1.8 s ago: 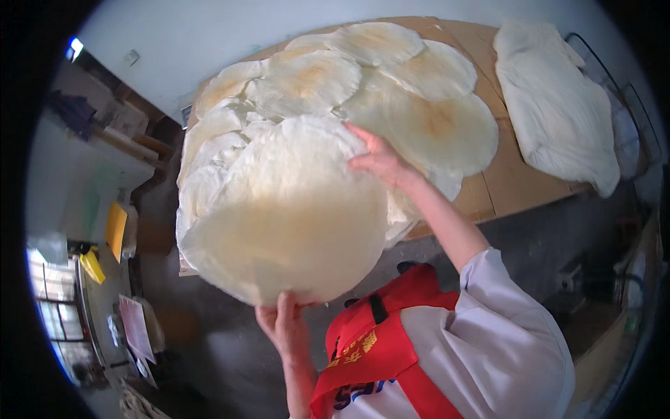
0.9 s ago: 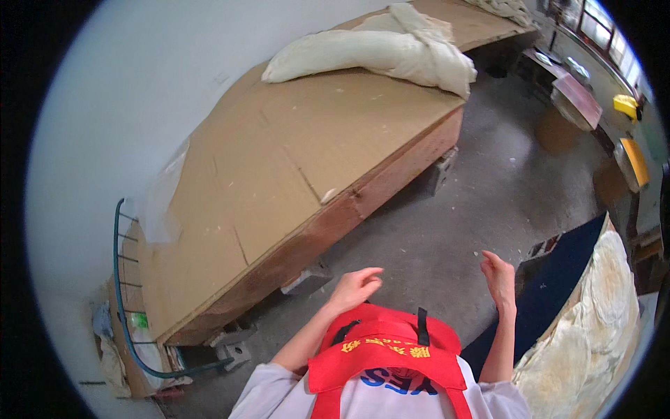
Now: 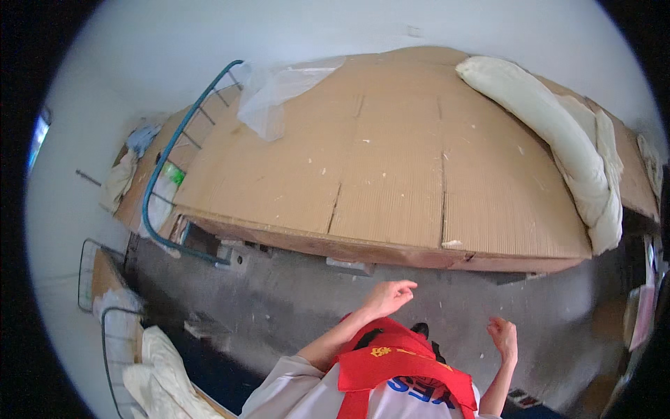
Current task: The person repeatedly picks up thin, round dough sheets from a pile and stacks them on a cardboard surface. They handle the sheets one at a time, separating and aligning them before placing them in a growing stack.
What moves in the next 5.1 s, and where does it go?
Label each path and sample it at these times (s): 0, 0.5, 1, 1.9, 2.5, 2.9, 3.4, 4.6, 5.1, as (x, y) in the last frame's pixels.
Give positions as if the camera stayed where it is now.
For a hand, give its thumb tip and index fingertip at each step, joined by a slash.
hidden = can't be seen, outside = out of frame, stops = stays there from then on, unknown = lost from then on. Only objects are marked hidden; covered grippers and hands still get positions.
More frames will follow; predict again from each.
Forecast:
clear plastic bag: (274, 96) (274, 96) (274, 96) (278, 137) (212, 74) (164, 100) (201, 134) hidden hidden
left hand: (410, 298)/(414, 288) (335, 318)/(336, 306) (236, 301)/(237, 295) (242, 168)/(256, 171) (156, 73)/(148, 70) (166, 84)/(162, 80) (201, 125)/(203, 123) (267, 186)/(285, 182) (401, 213)/(425, 211)
right hand: (491, 327)/(492, 318) (406, 259)/(404, 252) (283, 196)/(282, 188) (255, 203)/(257, 197) (270, 189)/(279, 182) (277, 208)/(283, 203) (262, 218)/(268, 210) (277, 340)/(288, 345) (342, 379)/(351, 382)

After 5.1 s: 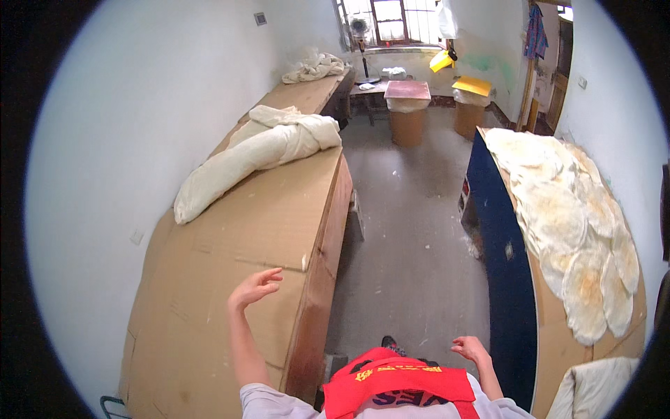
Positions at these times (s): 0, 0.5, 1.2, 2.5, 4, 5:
rolled cream quilt: (262, 152) (262, 152) (267, 161) (292, 208) outside outside
left hand: (277, 287)/(279, 270) (302, 175)/(297, 178) (280, 168)/(282, 184) (298, 210)/(281, 234) unknown
right hand: (452, 349)/(455, 342) (476, 263)/(477, 264) (447, 194)/(446, 194) (343, 174)/(344, 173) outside (373, 269)/(369, 268)

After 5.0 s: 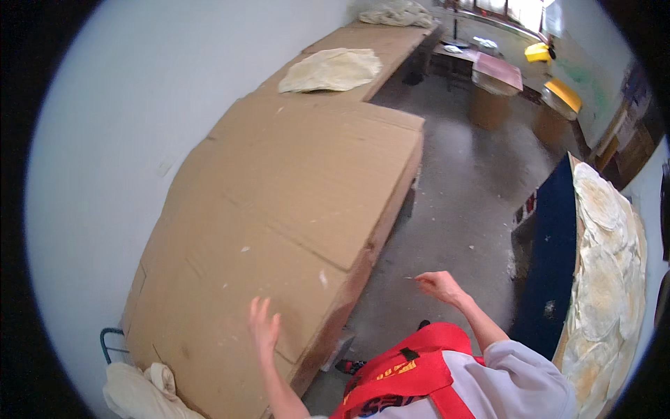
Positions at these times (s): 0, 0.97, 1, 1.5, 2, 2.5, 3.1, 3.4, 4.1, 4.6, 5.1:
left hand: (274, 318)/(264, 300) (409, 133)/(406, 124) (412, 126)/(411, 117) (401, 121)/(394, 117) (387, 103)/(380, 101) (369, 100)/(364, 108) (384, 93)/(381, 97) (386, 91)/(385, 93) (371, 88)/(368, 94) (350, 79)/(347, 79) (342, 71)/(341, 69)
right hand: (424, 285)/(420, 280) (504, 193)/(502, 195) (504, 188)/(503, 191) (443, 84)/(440, 89) (388, 67)/(386, 73) (380, 69)/(379, 75) (375, 66)/(374, 70) (376, 66)/(373, 72) (364, 56)/(361, 61) (376, 51)/(372, 61) (361, 75)/(355, 80)

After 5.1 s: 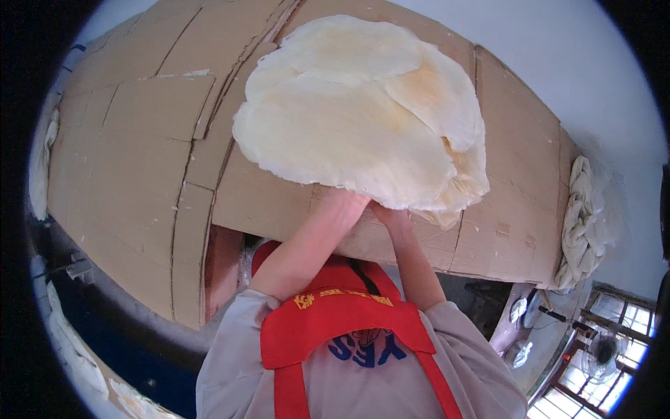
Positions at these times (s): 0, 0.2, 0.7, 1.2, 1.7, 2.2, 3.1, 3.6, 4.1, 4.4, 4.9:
pile of dough sheets: (361, 120) (358, 124) (364, 118) (363, 119) (359, 133) (352, 147) (352, 157) (368, 125) stops
round dough sheet: (351, 48) (349, 49) (351, 48) (349, 51) (349, 55) (350, 58) (346, 67) (368, 43) (356, 37) (382, 7) (294, 96)
round dough sheet: (434, 96) (435, 98) (438, 97) (436, 97) (433, 104) (435, 107) (429, 120) (424, 88) stops
round dough sheet: (340, 141) (342, 149) (345, 133) (342, 142) (339, 167) (335, 191) (324, 203) (341, 152) stops
left hand: (330, 152)/(356, 142) (330, 152)/(357, 142) (341, 116)/(378, 107) unknown
right hand: (396, 179)/(382, 168) (402, 185)/(392, 171) (432, 207)/(424, 197) (443, 184)/(435, 173) (411, 196)/(402, 190) (393, 201)/(386, 200) (390, 249)/(386, 252) (395, 105)/(395, 75) (378, 52)/(376, 50) (418, 41)/(411, 33) (410, 147)/(417, 127)

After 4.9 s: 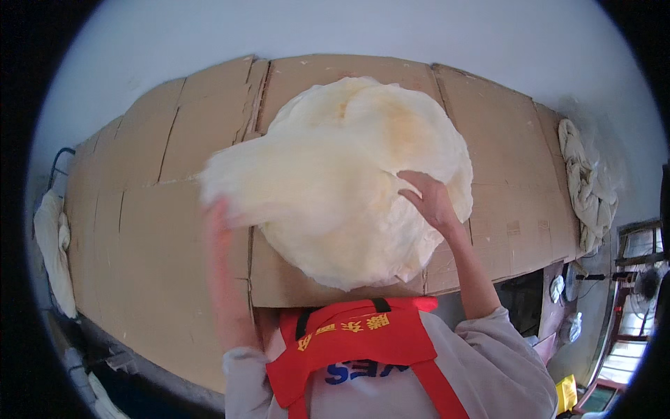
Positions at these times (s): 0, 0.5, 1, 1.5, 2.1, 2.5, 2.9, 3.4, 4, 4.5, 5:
round dough sheet: (288, 180) (171, 235) stops
round dough sheet: hidden hidden hidden hidden (316, 223) (321, 185) (285, 206) (177, 248) (164, 213) stops
round dough sheet: (410, 131) (402, 123) (356, 190) (346, 190) (362, 188) (440, 151) (506, 167) (346, 103) (155, 261) (168, 266) (164, 291)
round dough sheet: (351, 230) (351, 230) (351, 230) (351, 230) (351, 230) (351, 230) (351, 230) (351, 230) (351, 230) (339, 209) (349, 152)
left hand: (220, 201)/(223, 191) (181, 267)/(178, 258) (309, 231)/(317, 228) (312, 234)/(318, 232) (300, 226)/(302, 226) (281, 228)/(284, 226) (210, 205)/(216, 201) (151, 298)/(146, 304) (175, 247)/(164, 236) (202, 248)/(191, 228) (240, 194)/(245, 179)
right hand: (401, 196)/(401, 176) (406, 145)/(410, 144) (342, 256)/(343, 253) (351, 243)/(351, 243) (357, 213)/(354, 213) (499, 159)/(493, 154) (535, 129)/(534, 128) (354, 39)/(354, 33) (207, 255)/(195, 245) (374, 159)/(385, 138) (369, 131)/(364, 113)

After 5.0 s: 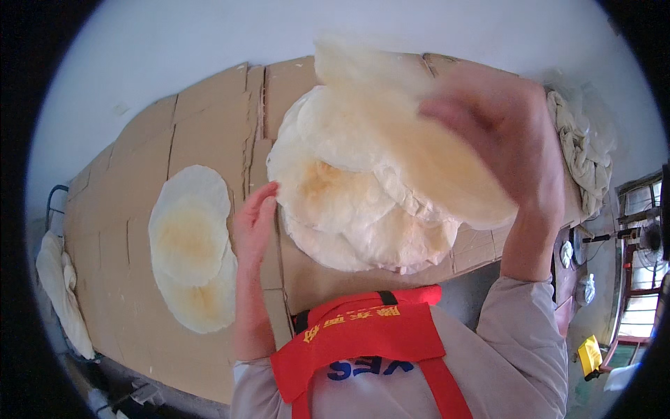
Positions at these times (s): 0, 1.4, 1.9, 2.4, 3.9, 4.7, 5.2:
round dough sheet: hidden (67, 197) (136, 275) stops
round dough sheet: (424, 141) (432, 103) (141, 211) (199, 250) stops
round dough sheet: hidden hidden hidden hidden (316, 213) (278, 200) (97, 217)
round dough sheet: (330, 189) (330, 189) (330, 189) (330, 189) (329, 201) (331, 184) (388, 153)
left hand: (272, 199)/(273, 183) (76, 203)/(76, 195) (193, 258)/(208, 235) (187, 299)/(186, 294) (278, 239)/(293, 231) (277, 213)/(278, 202) (72, 227)/(69, 215)
right hand: (439, 122)/(427, 106) (440, 37)/(444, 47) (158, 78)/(167, 90) (241, 220)/(245, 223) (360, 202)/(365, 174) (324, 206)/(321, 204) (443, 97)/(439, 88)

